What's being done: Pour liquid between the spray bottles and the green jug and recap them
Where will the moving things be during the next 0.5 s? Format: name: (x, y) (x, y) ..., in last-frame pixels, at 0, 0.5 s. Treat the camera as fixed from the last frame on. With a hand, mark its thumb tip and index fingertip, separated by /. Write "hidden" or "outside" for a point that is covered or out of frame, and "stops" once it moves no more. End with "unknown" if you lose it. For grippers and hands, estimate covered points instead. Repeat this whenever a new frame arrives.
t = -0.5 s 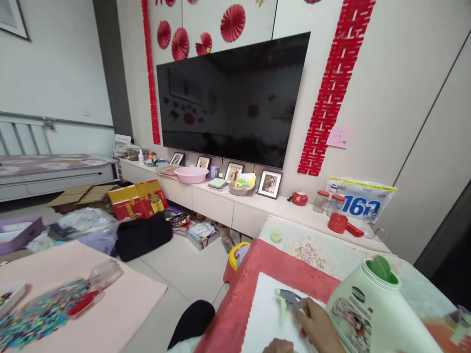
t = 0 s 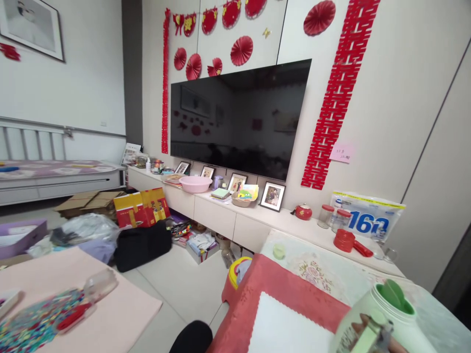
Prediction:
grey and green trigger spray head: (318, 332) (361, 343)

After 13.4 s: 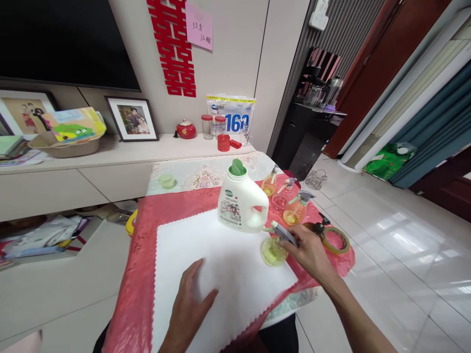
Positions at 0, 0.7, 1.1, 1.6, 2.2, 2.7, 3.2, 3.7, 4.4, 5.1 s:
yellow-green clear spray bottle: (273, 252) (285, 232) stops
grey and green trigger spray head: (282, 233) (291, 217) stops
left hand: (211, 286)/(200, 261) (210, 284)/(202, 262) (210, 284)/(202, 263) (208, 284)/(203, 264) (205, 284)/(203, 265) (199, 280)/(200, 263) (202, 284)/(202, 256) (200, 286)/(201, 257) stops
right hand: (281, 239)/(283, 238) (300, 219)/(297, 218) (302, 216)/(296, 215) (263, 248)/(256, 242) (225, 271)/(223, 268) (227, 275)/(226, 264) (224, 279)/(229, 252) (228, 276)/(227, 250) stops

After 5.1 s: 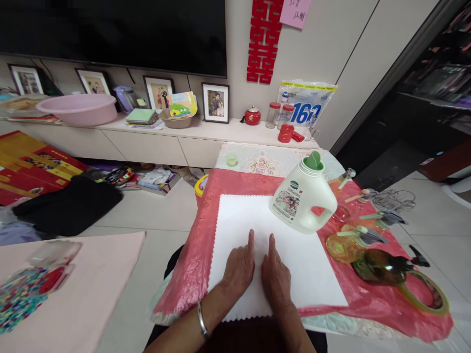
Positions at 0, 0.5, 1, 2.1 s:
right hand: (270, 259)/(274, 236) (270, 259)/(274, 235) (270, 259)/(272, 235) (321, 209)/(327, 190)

